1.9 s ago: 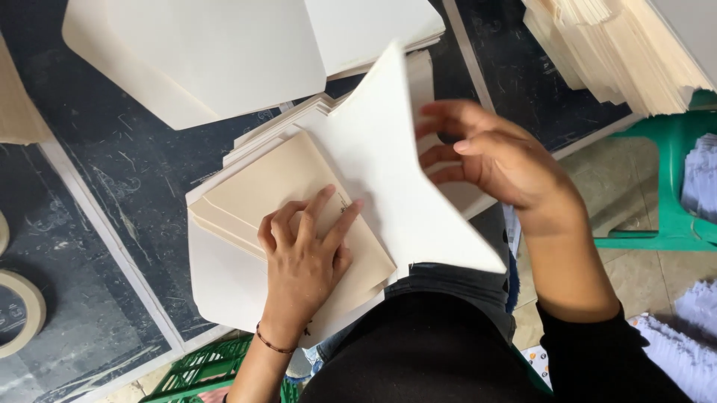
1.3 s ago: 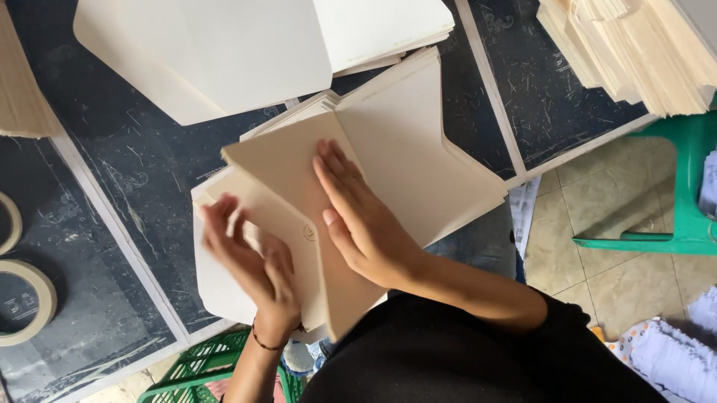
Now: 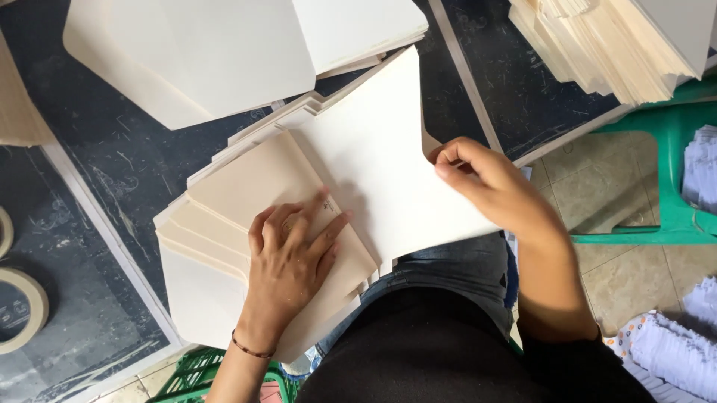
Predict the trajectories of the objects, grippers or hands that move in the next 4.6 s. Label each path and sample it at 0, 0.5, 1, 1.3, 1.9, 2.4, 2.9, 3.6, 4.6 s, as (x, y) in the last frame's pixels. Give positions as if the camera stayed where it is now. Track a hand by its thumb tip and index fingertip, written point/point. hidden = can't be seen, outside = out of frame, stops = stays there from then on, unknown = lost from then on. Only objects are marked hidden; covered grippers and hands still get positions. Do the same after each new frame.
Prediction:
left hand: (335, 241)/(349, 215) (319, 235)/(283, 200) (337, 264)/(322, 201) (365, 245)/(362, 197) (340, 250)/(336, 210) (330, 261)/(314, 221) (334, 250)/(322, 199) (349, 270)/(365, 236) (320, 271)/(313, 259)
right hand: (439, 167)/(436, 175) (309, 221)/(307, 161) (354, 193)/(341, 160) (415, 184)/(437, 160) (427, 180)/(443, 163) (332, 200)/(331, 144) (343, 203)/(320, 170) (420, 187)/(436, 162) (307, 227)/(305, 173)

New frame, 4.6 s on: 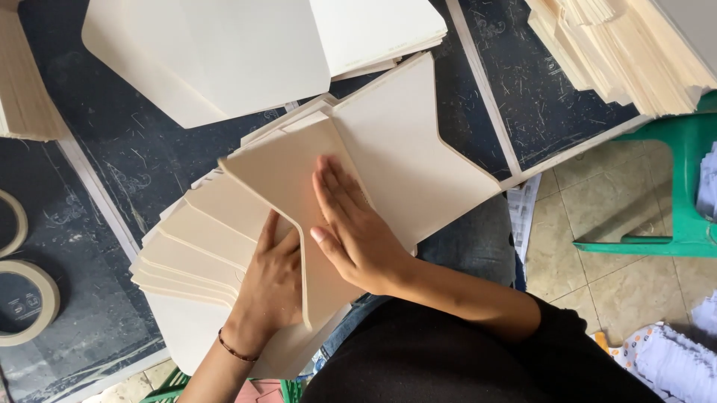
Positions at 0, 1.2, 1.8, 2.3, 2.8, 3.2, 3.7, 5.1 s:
stack of cream envelope blanks: (325, 207) (349, 200) (262, 0) (279, 53) stops
stack of cream envelope blanks: hidden hidden (351, 200) (364, 189) (359, 195) (360, 194) (351, 206) (360, 206)
left hand: (328, 274)/(321, 260) (374, 275)/(391, 212) (353, 258)/(341, 220) (366, 233)/(362, 200) (368, 243)/(363, 208) (365, 244)/(362, 210) (319, 235)/(303, 194) (355, 234)/(368, 197)
right hand: (317, 230)/(317, 175) (413, 246)/(411, 209) outside (441, 154)/(445, 143) (435, 172)/(448, 161) (470, 155)/(445, 156) (329, 234)/(323, 177) (454, 159)/(441, 177)

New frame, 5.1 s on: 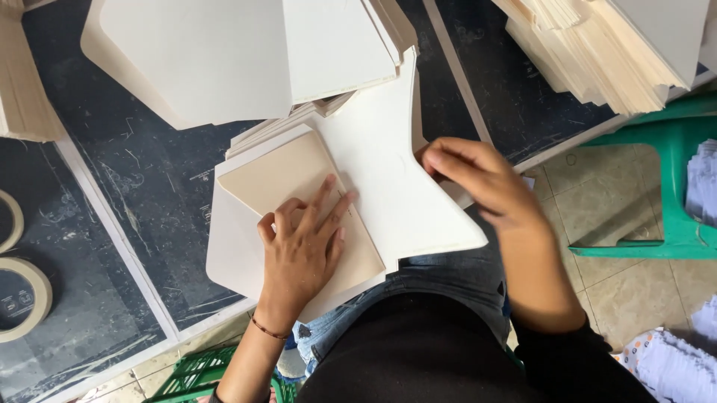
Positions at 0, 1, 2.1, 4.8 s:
stack of cream envelope blanks: (342, 201) (340, 199) (324, 51) hidden
stack of cream envelope blanks: hidden hidden (347, 212) outside
left hand: (339, 230)/(351, 195) (188, 266)/(176, 222) (240, 200)/(209, 179) unknown
right hand: (429, 155)/(419, 172) (409, 174)/(375, 157) (510, 9)/outside (485, 211)/(417, 198)

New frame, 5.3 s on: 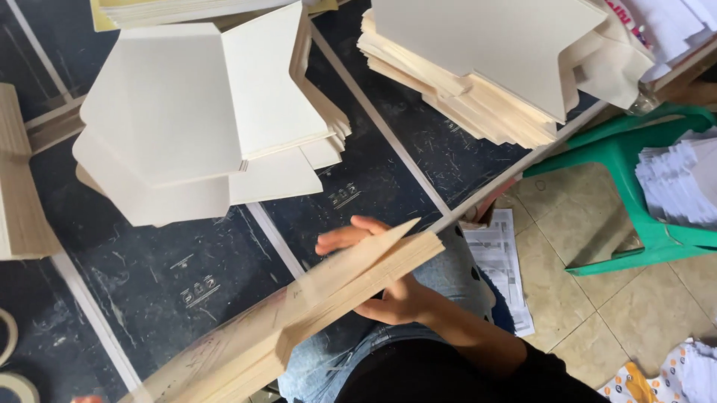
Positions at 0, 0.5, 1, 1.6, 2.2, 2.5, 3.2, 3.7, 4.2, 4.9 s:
thick stack of cream envelope blanks: (280, 330) (264, 327) (275, 290) (269, 291) (265, 299) (270, 291) (274, 295) (258, 307) (243, 315) (256, 303)
right hand: (340, 306)/(350, 221) (348, 275)/(352, 248) (318, 249)/(331, 216) (336, 255)/(335, 234) (254, 321)/(232, 278) (241, 339)/(228, 297) (342, 250)/(343, 235) (338, 249)/(340, 236) (245, 302)/(227, 259) (290, 268)/(280, 253)

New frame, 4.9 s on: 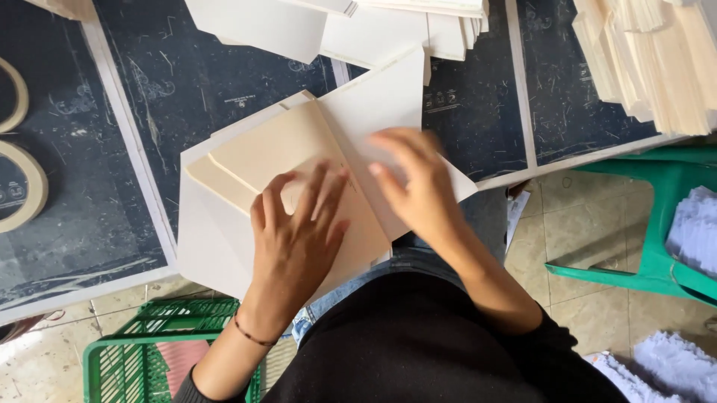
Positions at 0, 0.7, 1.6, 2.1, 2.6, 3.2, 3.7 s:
thick stack of cream envelope blanks: (325, 185) (315, 189) (313, 192) (314, 194) (317, 196) (306, 192) (312, 192)
left hand: (343, 216)/(344, 170) (315, 234)/(332, 194) (260, 226)/(194, 181) (330, 235)/(360, 194) (324, 251)/(347, 204) (312, 249)/(335, 208) (340, 241)/(331, 179)
right hand: (375, 162)/(371, 140) (430, 157)/(440, 149) (295, 194)/(295, 150) (409, 165)/(429, 132) (411, 169)/(431, 151) (342, 185)/(347, 125) (326, 195)/(305, 159)

